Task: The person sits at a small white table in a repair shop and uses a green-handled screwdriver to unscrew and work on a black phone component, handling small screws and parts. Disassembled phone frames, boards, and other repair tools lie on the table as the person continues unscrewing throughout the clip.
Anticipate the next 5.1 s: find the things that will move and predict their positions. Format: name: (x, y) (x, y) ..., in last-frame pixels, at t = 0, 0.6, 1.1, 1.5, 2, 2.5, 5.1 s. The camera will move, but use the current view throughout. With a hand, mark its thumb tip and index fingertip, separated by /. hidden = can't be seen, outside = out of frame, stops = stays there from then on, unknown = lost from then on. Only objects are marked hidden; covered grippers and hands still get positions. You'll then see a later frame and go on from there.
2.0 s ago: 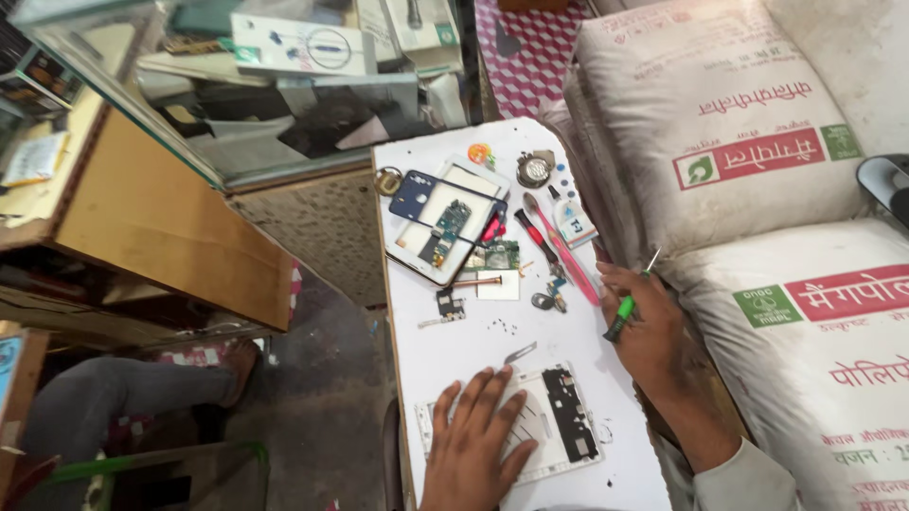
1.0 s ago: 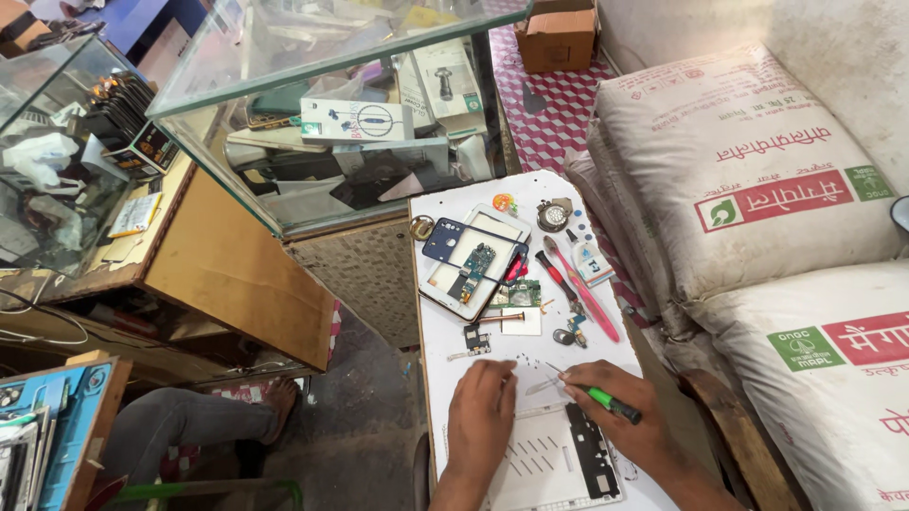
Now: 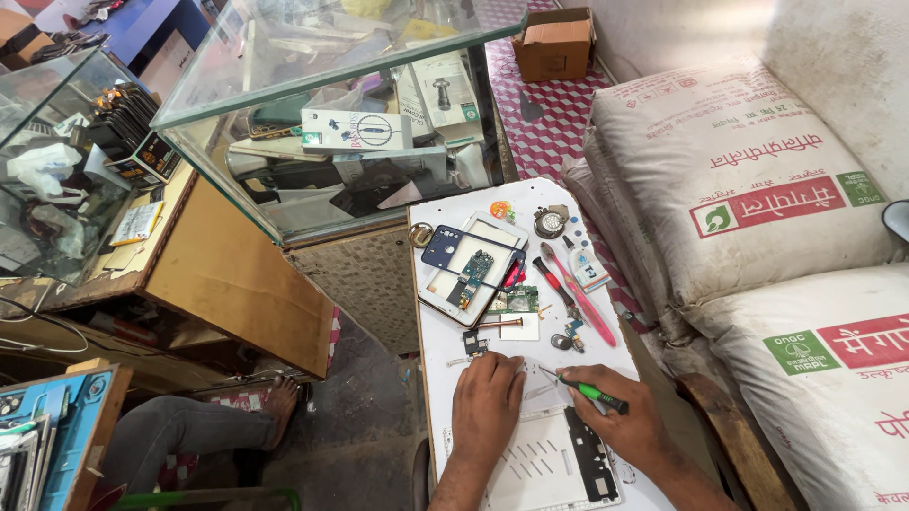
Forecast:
green-handled screwdriver: (587, 390) (592, 382) (594, 387) (600, 379) (595, 367) (618, 381) (648, 378)
left hand: (523, 376)/(518, 361) (533, 379)/(527, 366) (531, 382)/(527, 375) (538, 373)/(536, 366) (534, 364)/(533, 357) (550, 383)/(547, 377) (536, 491)/(520, 464)
right hand: (573, 397)/(567, 375) (574, 391)/(567, 374) (573, 392)/(564, 377) (580, 384)/(573, 369) (575, 373)/(569, 359) (595, 383)/(587, 368) (630, 390)/(685, 350)

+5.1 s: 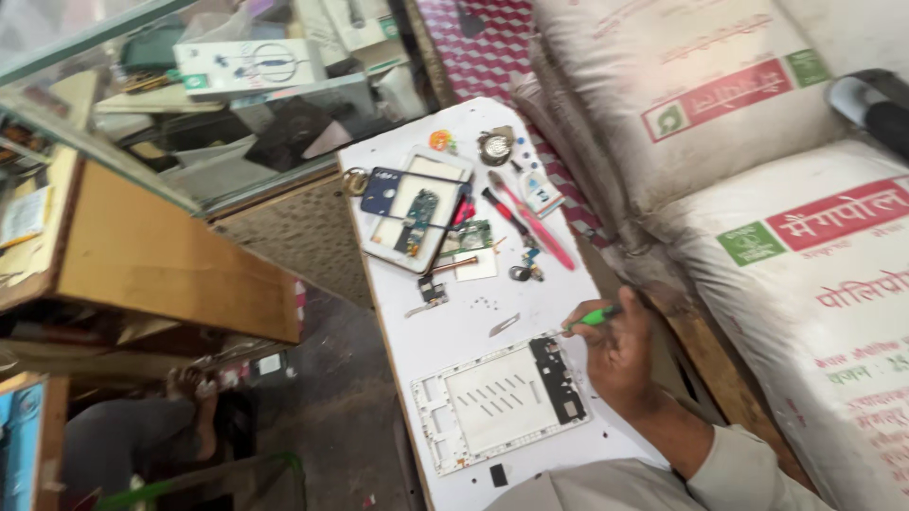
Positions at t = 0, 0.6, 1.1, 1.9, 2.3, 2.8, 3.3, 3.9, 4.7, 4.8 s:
green-handled screwdriver: (592, 318) (590, 323) (588, 327) (581, 333) (578, 336) (575, 337) (560, 326) (588, 330) (579, 331) (579, 332)
left hand: (472, 456)/(449, 437) (551, 387)/(539, 351) (552, 386)/(540, 351) (552, 385)/(540, 351) stops
right hand: (578, 330)/(623, 287) (581, 332)/(618, 296) (583, 334)/(610, 300) (577, 335)/(589, 309) (576, 337)/(586, 316) (567, 339)/(581, 323) (557, 342)/(553, 309) (576, 339)/(586, 306) (571, 338)/(582, 312) (571, 338)/(582, 313)

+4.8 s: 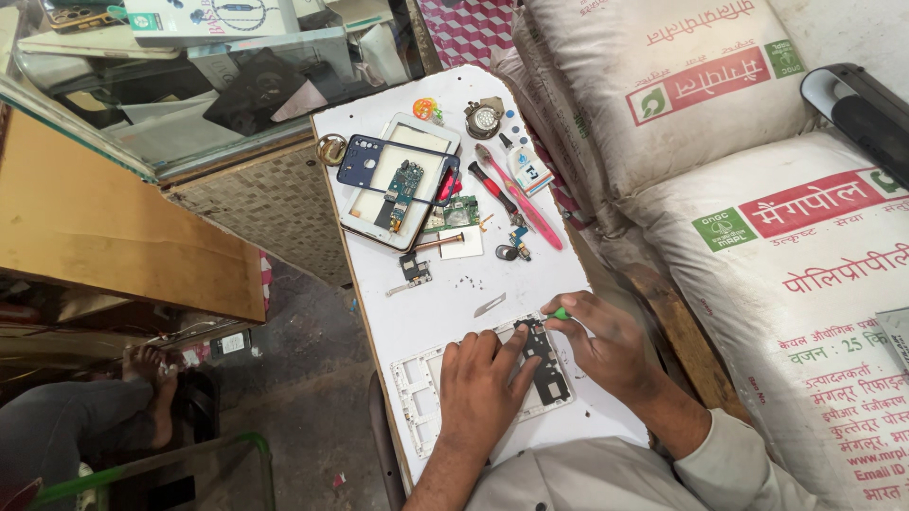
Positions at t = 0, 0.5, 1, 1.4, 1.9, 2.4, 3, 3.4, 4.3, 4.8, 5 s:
green-handled screwdriver: (560, 314) (561, 315) (577, 308) (573, 307) (571, 321) (564, 327) (564, 329) (562, 332) (563, 312) (559, 306) (559, 305)
left hand: (535, 363)/(523, 329) (535, 364)/(522, 330) (527, 356)/(516, 336) (522, 351)/(515, 341) (517, 351)/(512, 348) (517, 351)/(511, 348) (516, 350)/(511, 349) (515, 350)/(510, 349) (516, 345)/(511, 345) stops
right hand: (551, 321)/(564, 295) (552, 322)/(566, 295) (563, 319)/(599, 277) (561, 318)/(601, 268) (560, 332)/(603, 292) (551, 337)/(588, 305) (550, 339)/(590, 308) (551, 339)/(587, 312) (551, 320)/(559, 301) (551, 308)/(583, 257) (552, 306)/(580, 259)

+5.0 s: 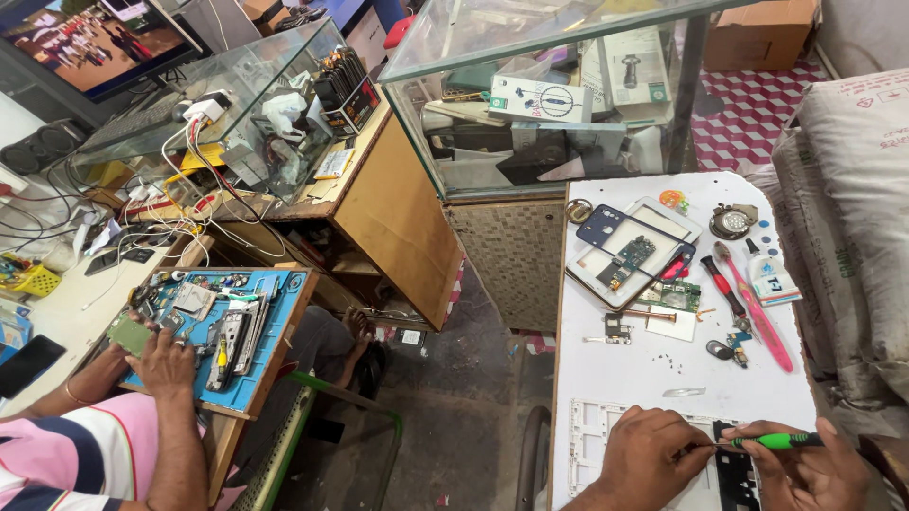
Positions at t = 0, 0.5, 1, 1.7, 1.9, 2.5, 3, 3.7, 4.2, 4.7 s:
green-handled screwdriver: (773, 441) (777, 439) (771, 440) (764, 441) (789, 432) (831, 414) (799, 431) (773, 431) (765, 431) (761, 431)
left hand: (710, 454)/(699, 452) (715, 461)/(699, 440) (708, 453)/(696, 449) (710, 456)/(694, 449) (721, 463)/(701, 432) (709, 455)/(701, 427) (716, 467)/(711, 440) (733, 488)/(726, 448) stops
right hand: (761, 439)/(821, 402) (771, 434)/(806, 404) (763, 438)/(812, 400) (757, 441)/(799, 405) (774, 434)/(849, 405) (803, 414)/(897, 401) (782, 438)/(866, 418) (754, 440)/(814, 421) (746, 437)/(799, 420) (743, 438)/(790, 426)

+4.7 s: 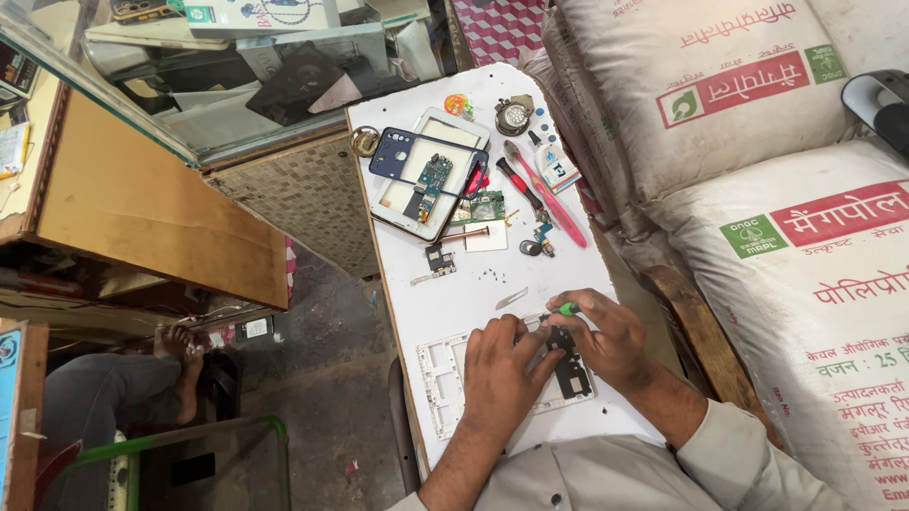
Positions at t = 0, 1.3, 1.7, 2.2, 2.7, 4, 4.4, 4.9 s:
green-handled screwdriver: (565, 308) (548, 294) (553, 281) (556, 273) (556, 272) (547, 281) stops
right hand: (556, 317)/(582, 298) (549, 309)/(555, 279) (550, 301)/(562, 265) (549, 288)/(568, 248) (552, 292)/(557, 256) (540, 298)/(545, 260) (545, 298)/(550, 256) (547, 299)/(542, 262)

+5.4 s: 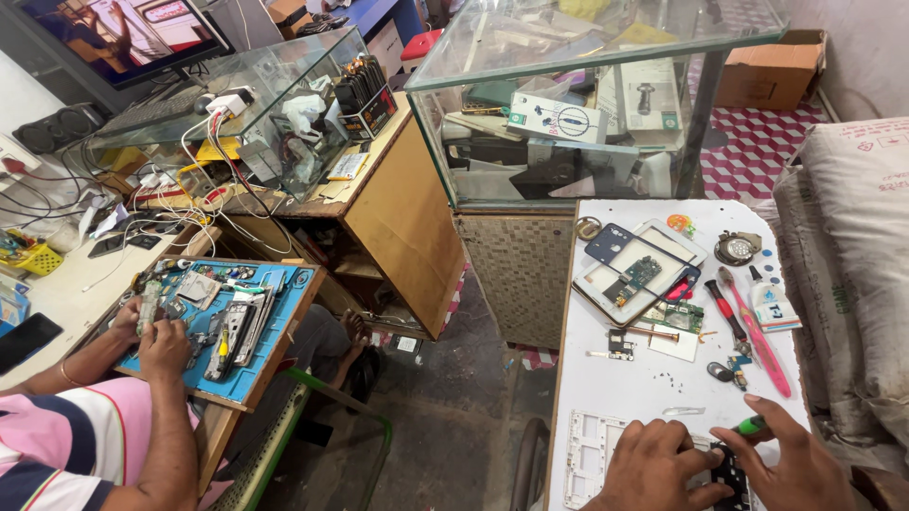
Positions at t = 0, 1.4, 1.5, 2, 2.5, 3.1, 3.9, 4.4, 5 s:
green-handled screwdriver: (747, 427) (733, 428) (727, 428) (732, 431) (734, 432) (738, 442) (797, 462) (791, 459) (786, 445)
left hand: (726, 499)/(706, 469) (725, 501)/(708, 471) (724, 499)/(708, 470) (724, 502)/(710, 471) (724, 510)/(715, 480) outside/(723, 475) (679, 441)/(678, 429) (675, 395)/(678, 389) (673, 387)/(684, 388)
right hand: (725, 437)/(756, 393) (732, 445)/(731, 402) (726, 444)/(726, 404) (733, 447)/(733, 410) (744, 456)/(739, 411) (731, 459)/(739, 414) (771, 464)/(849, 442) (765, 464)/(841, 438) (762, 445)/(835, 427)

